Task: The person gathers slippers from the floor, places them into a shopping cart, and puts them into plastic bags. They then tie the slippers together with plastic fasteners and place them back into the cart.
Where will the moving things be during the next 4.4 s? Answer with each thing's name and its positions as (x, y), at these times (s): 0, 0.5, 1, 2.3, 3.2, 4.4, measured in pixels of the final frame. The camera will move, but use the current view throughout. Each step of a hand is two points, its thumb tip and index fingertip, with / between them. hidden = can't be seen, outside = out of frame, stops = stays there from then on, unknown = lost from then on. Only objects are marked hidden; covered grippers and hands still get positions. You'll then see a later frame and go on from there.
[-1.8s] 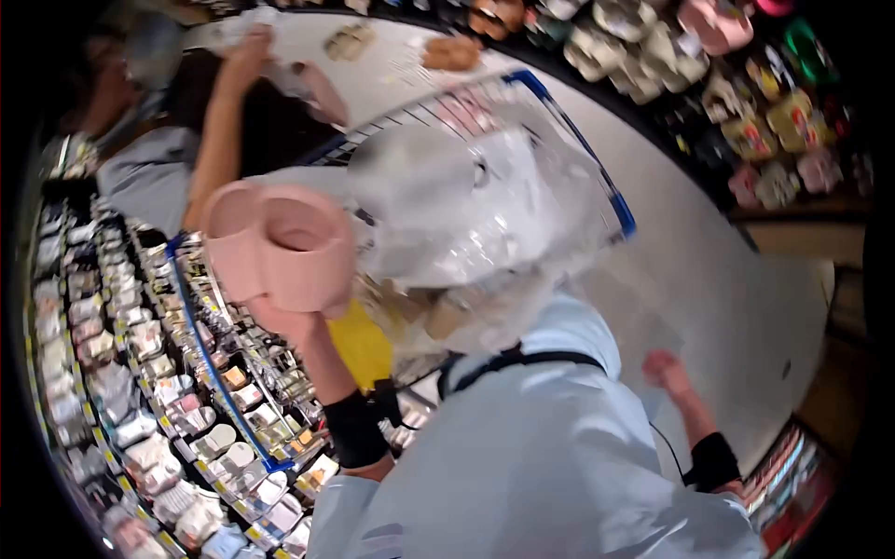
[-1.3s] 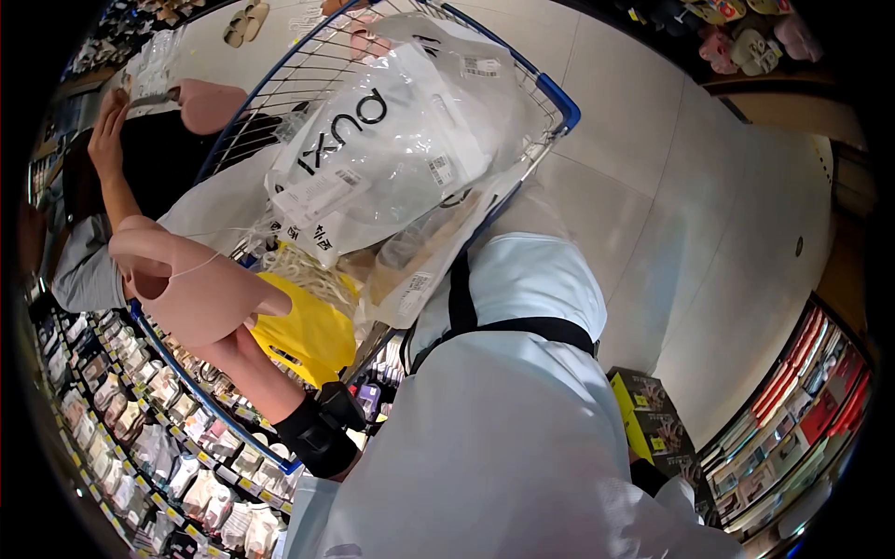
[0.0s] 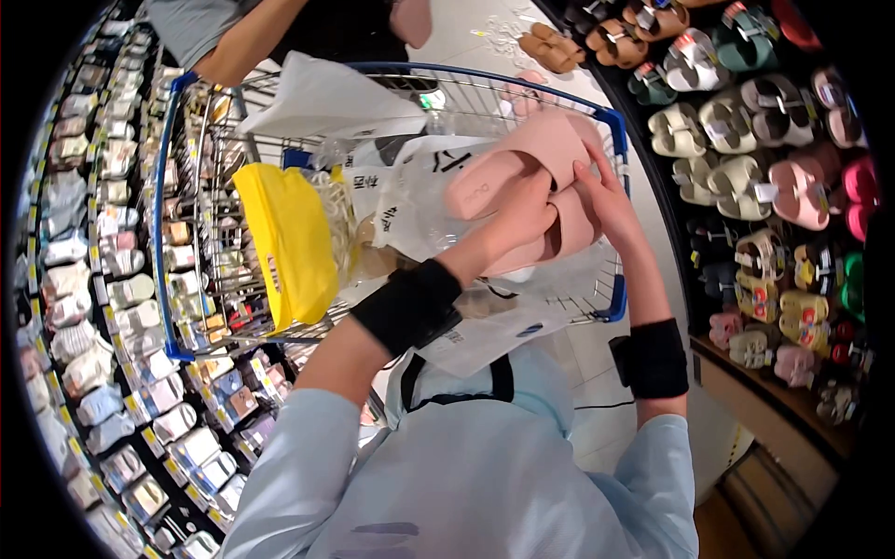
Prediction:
frosted white PUXI slipper bag: (489, 319) (489, 319) (405, 329) (387, 338) (395, 317) (430, 289)
beige slipper: (482, 300) (482, 300) (387, 296) (371, 312) (401, 293) hidden
left hand: (549, 196)/(551, 180) (434, 366)/(461, 327) (342, 359)/(358, 350) (339, 368)/(346, 361) (296, 364)/(325, 358) (409, 267)/(402, 263)
right hand: (579, 159)/(576, 145) (555, 197)/(565, 178) (449, 361)/(436, 349) (367, 374)/(362, 360) (453, 350)/(456, 340) (439, 313)/(425, 296)

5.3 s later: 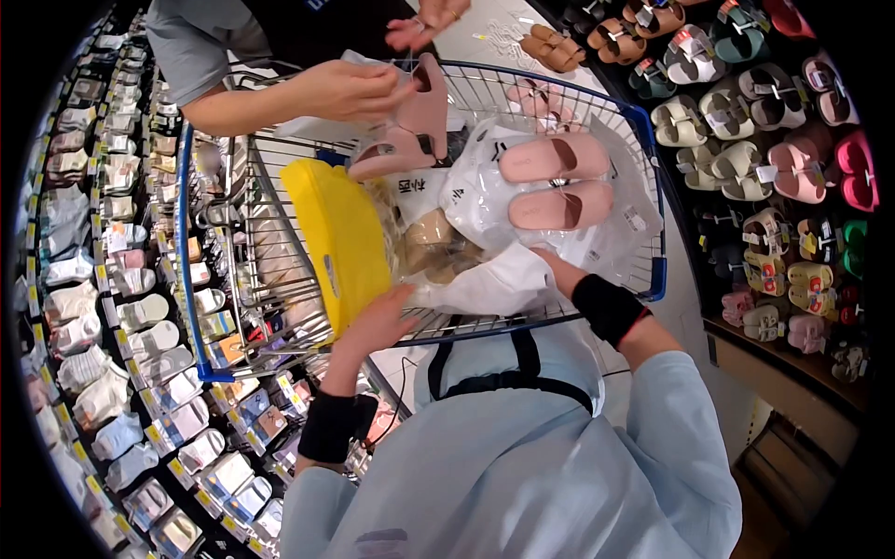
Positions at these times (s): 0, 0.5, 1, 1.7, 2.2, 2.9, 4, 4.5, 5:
frosted white PUXI slipper bag: (482, 286) (460, 288) (483, 312) (506, 264) (491, 318) (496, 329) (468, 312) (483, 281) (465, 256)
beige slipper: hidden (451, 280) (531, 303) (551, 272) (488, 302) (541, 312) (493, 301) (506, 315) (652, 269)
beige slipper: hidden hidden hidden hidden hidden hidden hidden (533, 264) (567, 268)
clear plastic wrapper: hidden hidden hidden hidden hidden hidden (516, 302) (542, 317) (653, 304)
left hand: (413, 317)/(409, 282) (407, 306)/(392, 274) (330, 311)/(339, 292) (421, 285)/(417, 263) (534, 377)/(557, 354) (468, 373)/(464, 344) (554, 346)/(571, 324) (424, 270)/(413, 267) (371, 239)/(363, 245)
right hand: (491, 274)/(481, 262) (471, 293)/(471, 279) (525, 307)/(521, 306) (596, 279)/(592, 278) (503, 323)/(501, 307) (599, 314)/(593, 301) (488, 301)/(492, 295) (527, 299)/(515, 275) (686, 297)/(686, 290)

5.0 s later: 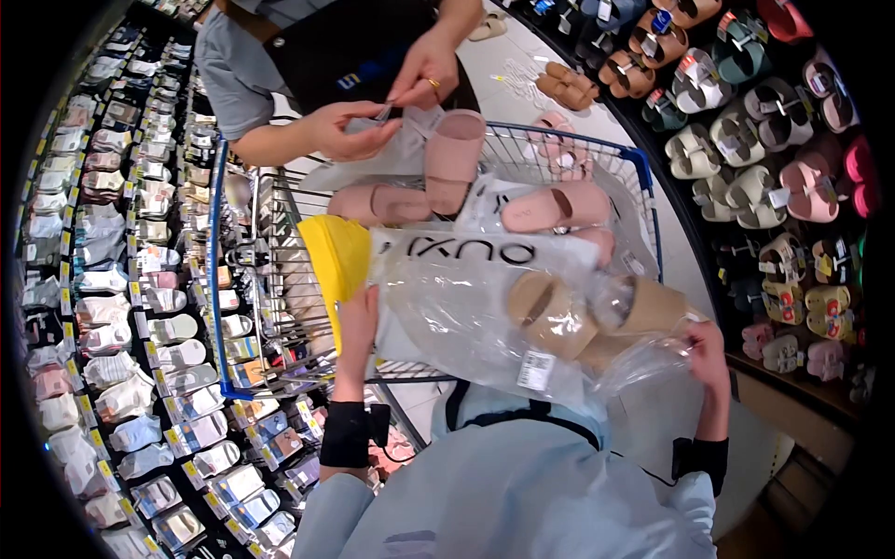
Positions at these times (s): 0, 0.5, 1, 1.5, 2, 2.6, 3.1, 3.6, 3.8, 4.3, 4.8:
frosted white PUXI slipper bag: (468, 300) (488, 307) (425, 285) stops
beige slipper: (636, 314) (662, 306) (501, 307) (471, 303) (481, 296) (592, 305) (529, 309) (519, 324) (512, 322) (498, 324) (507, 359)
beige slipper: (557, 314) (601, 304) (493, 334) (473, 338) stops
clear plastic wrapper: (636, 349) (656, 358) (449, 348) (401, 324) (400, 321) (392, 310) (399, 312) hidden hidden hidden hidden
white paper tags on a string: hidden hidden (520, 305) (481, 306) (502, 288) (629, 310) (567, 315) (551, 319) (545, 317) (636, 295) (590, 315)
left hand: (377, 286)/(371, 290) (429, 307)/(403, 266) (403, 325)/(386, 291) (448, 352)/(431, 296) (421, 314)/(420, 299) (398, 291)/(397, 284) (431, 303)/(431, 280) (458, 319)/(468, 300) (462, 343)/(472, 308) (447, 323)/(446, 294) (534, 346)/(530, 317)
right hand: (670, 342)/(671, 334) (681, 360)/(691, 348) (486, 340)/(489, 327) (497, 317)/(492, 290) (510, 287)/(520, 269) (638, 311)/(641, 293) (579, 319)/(587, 298) (564, 318)/(566, 303) (560, 313)/(559, 300) (652, 302)/(641, 289) (617, 323)/(596, 309)

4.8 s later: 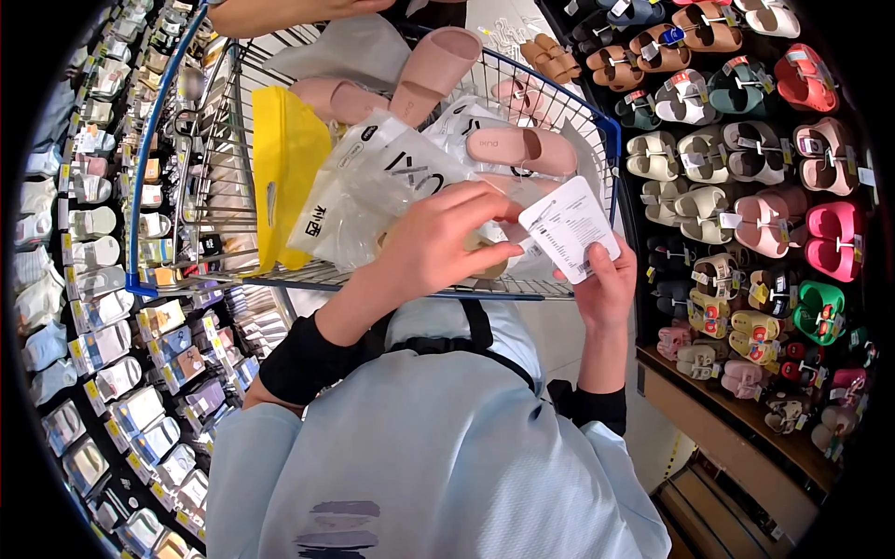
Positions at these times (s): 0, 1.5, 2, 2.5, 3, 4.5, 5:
beige slipper: (475, 256) (424, 249) (473, 178) (503, 175) (460, 178) (441, 166) (448, 156)
beige slipper: (412, 254) (412, 254) (422, 232) (367, 194) (335, 209) (396, 140) (402, 144)
white paper tags on a string: (569, 229) (484, 279) (528, 237) (572, 233) (507, 226) (459, 233) (452, 232)
left hand: (508, 247)/(512, 212) (365, 254)/(362, 255) (433, 238)/(427, 240) (368, 163)/(355, 151) (344, 172)/(335, 141) (389, 180)/(391, 156) (401, 193)/(392, 171)
right hand: (598, 242)/(576, 227) (438, 256)/(443, 252) (487, 195)/(490, 195) (528, 171)/(533, 183) (464, 176)/(471, 182) (432, 165)/(423, 152) (414, 181)/(415, 171)

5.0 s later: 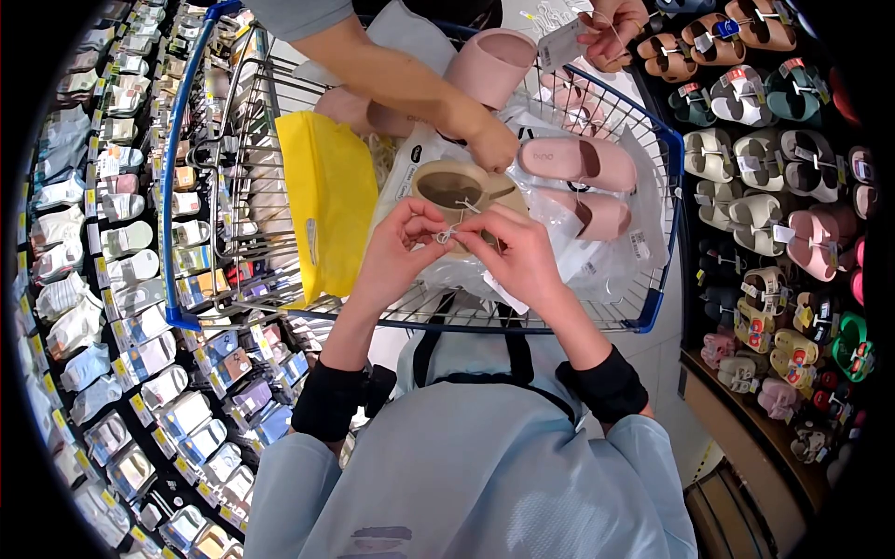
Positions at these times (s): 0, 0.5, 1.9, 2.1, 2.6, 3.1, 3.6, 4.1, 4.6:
beige slipper: (503, 203) (503, 207) (543, 224) (536, 222) (515, 207) (506, 205) (522, 217) stops
beige slipper: (450, 196) (447, 208) (488, 220) (479, 215) (444, 223) (453, 207) (463, 211) stops
white paper tags on a string: (506, 291) (511, 309) (554, 337) (550, 331) (534, 297) (516, 299) (505, 307) (513, 292) (506, 289)
left hand: (452, 243)/(440, 216) (448, 236)/(449, 233) (484, 278)/(488, 267) (485, 272)/(484, 260) (422, 224)/(425, 234) (439, 225)/(453, 235) (452, 235)/(470, 249) (454, 232)/(475, 239) (452, 240)/(474, 243)
right hand: (465, 233)/(466, 221) (479, 247)/(481, 244) (529, 288)/(532, 285) (529, 279)/(530, 269) (499, 231)/(485, 207) (497, 228)/(513, 161) (484, 252)/(465, 196) (502, 251)/(504, 242) (481, 251)/(479, 236)

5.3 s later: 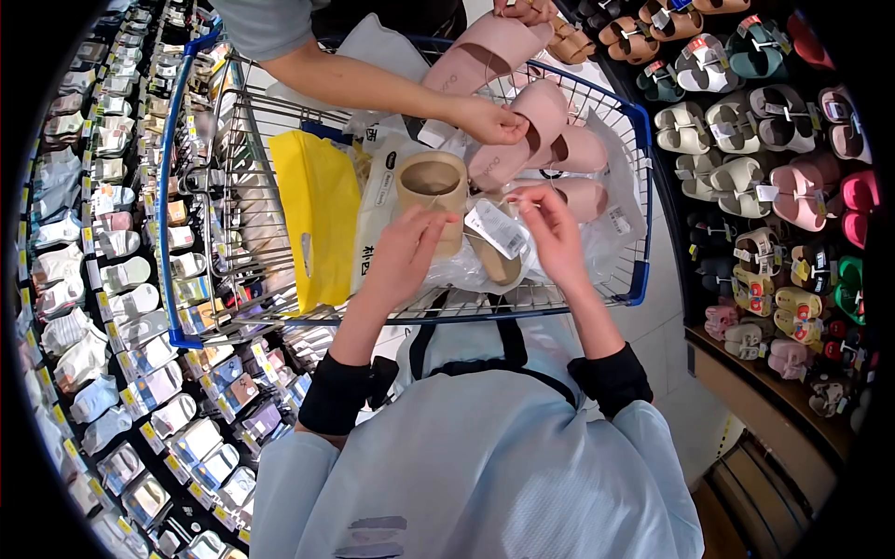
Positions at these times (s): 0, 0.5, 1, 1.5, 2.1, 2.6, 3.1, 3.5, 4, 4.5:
beige slipper: (496, 252) (496, 252) (496, 252) (476, 234) (530, 302) (540, 306) (557, 294) (574, 285) (583, 274) (559, 269)
beige slipper: (431, 196) (431, 196) (431, 196) (424, 270) (467, 310) (471, 314) (497, 295) (520, 282) (537, 247) (544, 233)
left hand: (440, 225)/(452, 214) (434, 221)/(447, 196) (429, 208)/(434, 200) (347, 196)/(365, 192) (434, 313)/(448, 304) (428, 314)/(442, 303) (472, 351)/(491, 325) (484, 284)/(485, 277) (497, 289)/(493, 284) (554, 228)/(561, 219)
right hand: (518, 203)/(514, 203) (474, 193)/(473, 187) (464, 207)/(452, 184) (413, 267)/(399, 277) (449, 335)/(440, 355) (485, 368)/(477, 381) (494, 349)/(489, 353) (533, 306)/(516, 304) (508, 292)/(505, 280) (571, 227)/(560, 229)

